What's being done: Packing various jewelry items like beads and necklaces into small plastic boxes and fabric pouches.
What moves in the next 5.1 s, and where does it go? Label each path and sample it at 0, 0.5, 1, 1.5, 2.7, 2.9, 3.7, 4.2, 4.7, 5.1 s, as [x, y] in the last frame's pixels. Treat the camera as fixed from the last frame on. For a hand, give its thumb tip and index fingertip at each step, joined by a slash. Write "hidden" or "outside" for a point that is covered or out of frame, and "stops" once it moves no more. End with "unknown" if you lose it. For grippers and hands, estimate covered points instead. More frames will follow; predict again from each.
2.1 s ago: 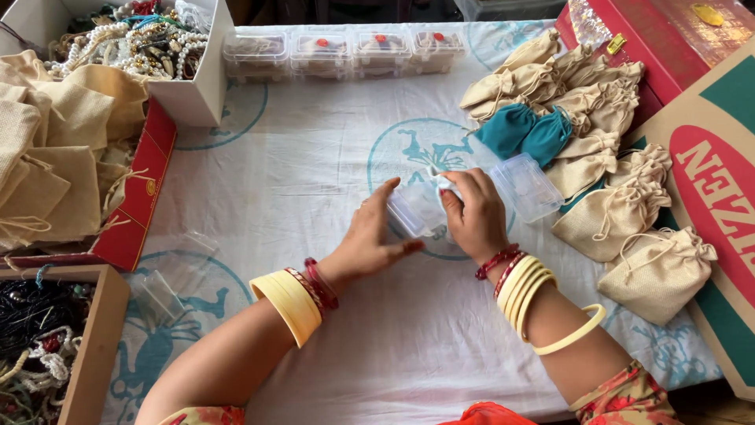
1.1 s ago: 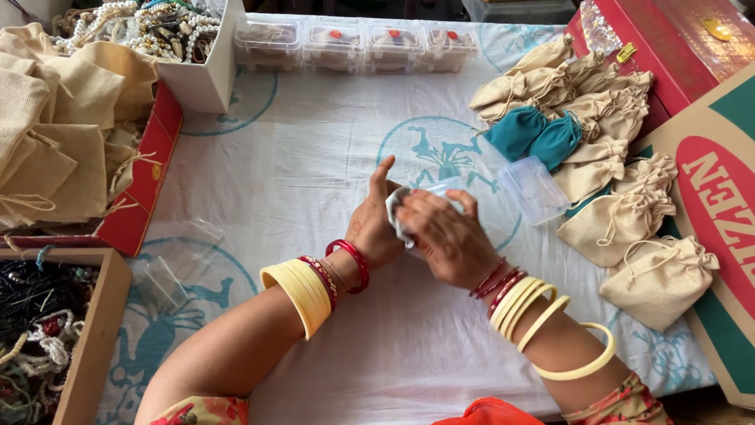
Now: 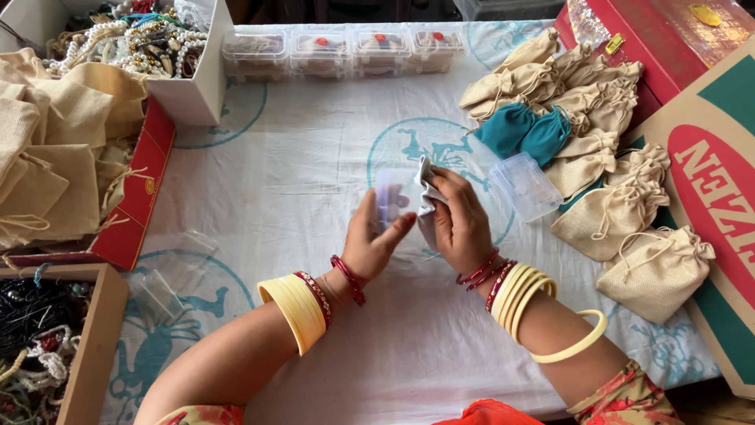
clear plastic box with red dot: [395, 198] [367, 182] [378, 196] [400, 195] [410, 203] [391, 186] [395, 210] [410, 206] [411, 215] [421, 231]
white wiping cloth: [425, 198] [367, 228] [435, 193] [378, 237] [438, 198] [389, 219] [389, 271] [408, 262] [412, 283] [422, 291]
left hand: [414, 219]/[405, 194] [371, 190]/[371, 184] [364, 194]/[373, 179] [353, 191]/[402, 193] [406, 214]/[410, 184] [390, 203]/[376, 166] [387, 205]/[400, 174] [409, 225]/[402, 176] [413, 245]/[399, 184] [419, 268]/[419, 208]
right hand: [435, 196]/[431, 172] [389, 250]/[374, 241] [448, 188]/[445, 174] [393, 256]/[380, 250] [454, 197]/[452, 179] [403, 238]/[393, 232] [398, 255]/[391, 250] [415, 217]/[420, 202] [404, 255]/[407, 255] [412, 269]/[403, 254]

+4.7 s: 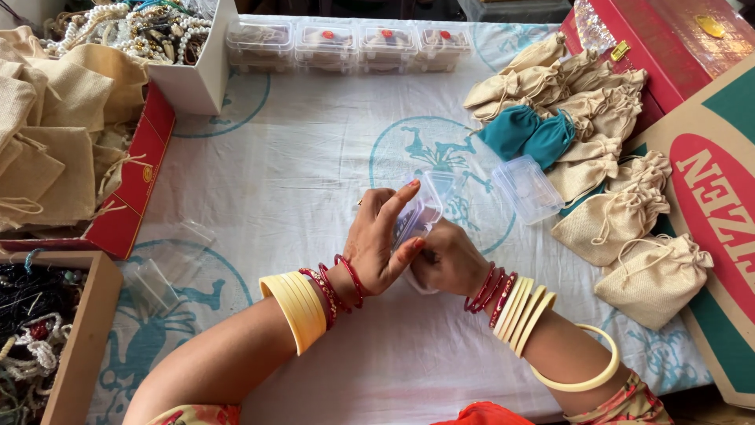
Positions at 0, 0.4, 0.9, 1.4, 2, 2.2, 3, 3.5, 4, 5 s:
clear plastic box with red dot: [419, 213] [428, 229] [426, 230] [390, 176] [423, 209] [435, 217] [422, 223] [428, 206] [428, 217] [438, 210]
white wiping cloth: [418, 281] [427, 290] [430, 294] [502, 222] [498, 243] [490, 249] stops
teal drawstring pouch: [550, 139] [550, 139] [550, 139] [550, 139] [550, 139] [553, 137] [457, 170] [411, 220] [404, 225] [419, 214]
left hand: [420, 243]/[408, 181] [425, 266]/[428, 206] [419, 270]/[433, 208] [404, 199]/[357, 145] [420, 225]/[398, 202] [419, 229]/[407, 199] [427, 220]/[392, 164] [429, 242]/[428, 196] [437, 252]/[424, 193] [422, 243]/[423, 223]
right hand: [409, 253]/[412, 252] [416, 268]/[407, 251] [423, 270]/[407, 252] [517, 195]/[505, 186] [458, 209]/[461, 189] [538, 163]/[547, 144] [517, 172]/[510, 143] [462, 219]/[460, 211] [458, 223]/[452, 213] [456, 211]/[452, 201]

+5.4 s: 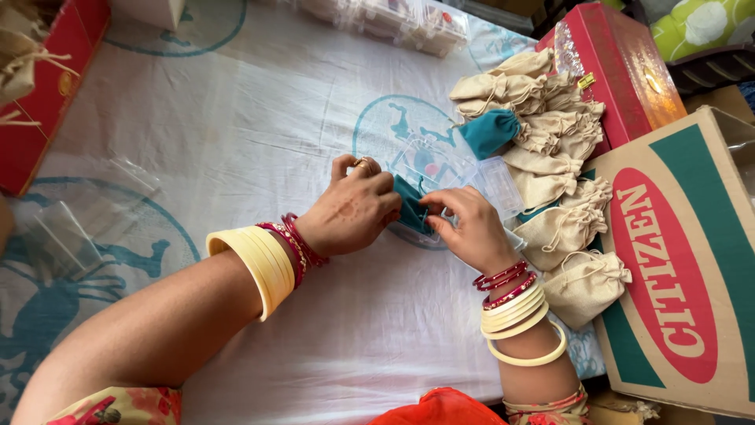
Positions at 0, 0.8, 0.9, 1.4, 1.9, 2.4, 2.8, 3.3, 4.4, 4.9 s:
clear plastic box with red dot: [413, 203] [406, 224] [407, 225] [408, 228] [408, 229] [415, 222] [439, 178] [412, 16] outside outside
teal drawstring pouch: [409, 205] [403, 227] [404, 228] [405, 231] [406, 232] [413, 225] [438, 180] [413, 17] outside outside
left hand: [394, 215]/[391, 211] [381, 240]/[399, 189] [383, 237]/[401, 191] [396, 243]/[397, 201] [390, 241]/[399, 200] [411, 196]/[397, 161] [413, 185]/[399, 157] [403, 199]/[393, 183] [402, 198]/[399, 179] [395, 201]/[397, 181]
right hand: [430, 220]/[426, 203] [421, 255]/[420, 227] [420, 259]/[419, 228] [421, 264]/[424, 229] [422, 259]/[422, 222] [426, 246]/[429, 210] [452, 203]/[462, 147] [424, 45]/outside [507, 142]/[512, 125] [531, 232]/[543, 204]

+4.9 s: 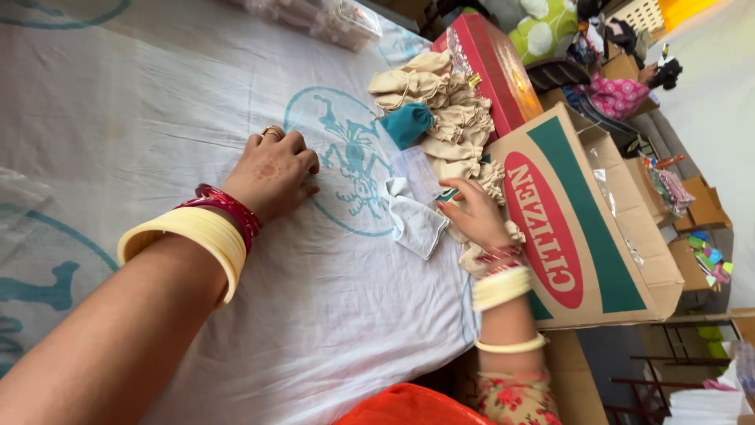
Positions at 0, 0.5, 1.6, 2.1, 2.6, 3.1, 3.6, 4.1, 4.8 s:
white wiping cloth: [414, 221] [414, 221] [414, 221] [414, 221] [414, 221] [402, 227] [401, 199] [335, 231] [351, 227]
clear plastic box with red dot: [416, 172] [320, 145] [329, 167] [327, 147] [343, 184] [329, 155] [335, 158] [362, 163] [361, 165]
left hand: [314, 189]/[313, 168] [325, 147]/[304, 110] [325, 164]/[303, 156] [326, 166]/[295, 123] [320, 221]/[334, 150] [312, 189]/[300, 112] [312, 196]/[307, 117] [317, 228]/[348, 150] [326, 233]/[362, 159]
right hand: [437, 205]/[443, 180] [334, 187]/[341, 144] [334, 180]/[334, 160] [346, 169]/[348, 152] [373, 154]/[383, 132] [383, 224]/[370, 188] [402, 180]/[401, 155] [344, 212]/[328, 211] [355, 190]/[350, 181]

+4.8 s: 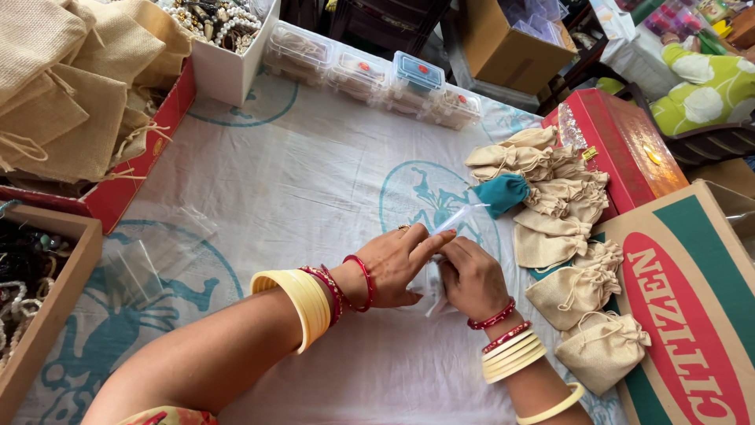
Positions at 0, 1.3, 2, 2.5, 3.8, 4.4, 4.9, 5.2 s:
white wiping cloth: [435, 292] [444, 305] [455, 306] [444, 289] [443, 265] [446, 292] [448, 317] [430, 310]
clear plastic box with red dot: [441, 236] [459, 249] [457, 246] [444, 231] [435, 228] [446, 235] [458, 251] [452, 243]
left hand: [412, 293]/[451, 229] [424, 279]/[453, 262] [414, 271]/[451, 256] [403, 274]/[452, 229] [403, 285]/[443, 216] [410, 268]/[452, 236] [409, 276]/[455, 259] [410, 267]/[456, 248]
right hand: [445, 257]/[440, 248] [427, 269]/[433, 260] [431, 280]/[420, 273] [431, 246]/[437, 243] [432, 267]/[422, 256] [441, 258]/[442, 251] [421, 281]/[430, 283] [415, 297]/[411, 286]

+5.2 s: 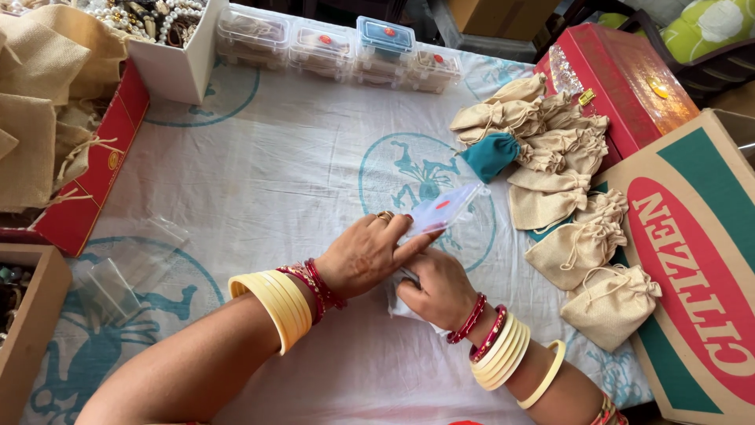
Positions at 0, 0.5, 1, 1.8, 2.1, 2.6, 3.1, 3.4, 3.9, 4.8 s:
white wiping cloth: [405, 300] [426, 284] [441, 232] [429, 193] [380, 231] [405, 204] [379, 226] [392, 220] [440, 207] [412, 218]
clear plastic box with red dot: [436, 221] [408, 210] [410, 223] [404, 211] [412, 201] [389, 213] [397, 231] [402, 242] [410, 217] [388, 219]
left hand: [397, 251]/[440, 225] [396, 262]/[406, 192] [401, 212]/[401, 225] [387, 209]/[393, 207] [372, 199]/[392, 200] [393, 212]/[396, 206] [399, 225]/[395, 194] [394, 230]/[393, 197] [397, 227]/[398, 196] [384, 206]/[388, 195]
right hand: [407, 280]/[402, 269] [432, 267]/[419, 267] [462, 227]/[456, 214] [437, 211]/[428, 184] [416, 242]/[403, 223] [420, 217]/[407, 182] [399, 244]/[385, 210] [409, 233]/[396, 201] [437, 204]/[441, 187] [427, 231]/[414, 194]

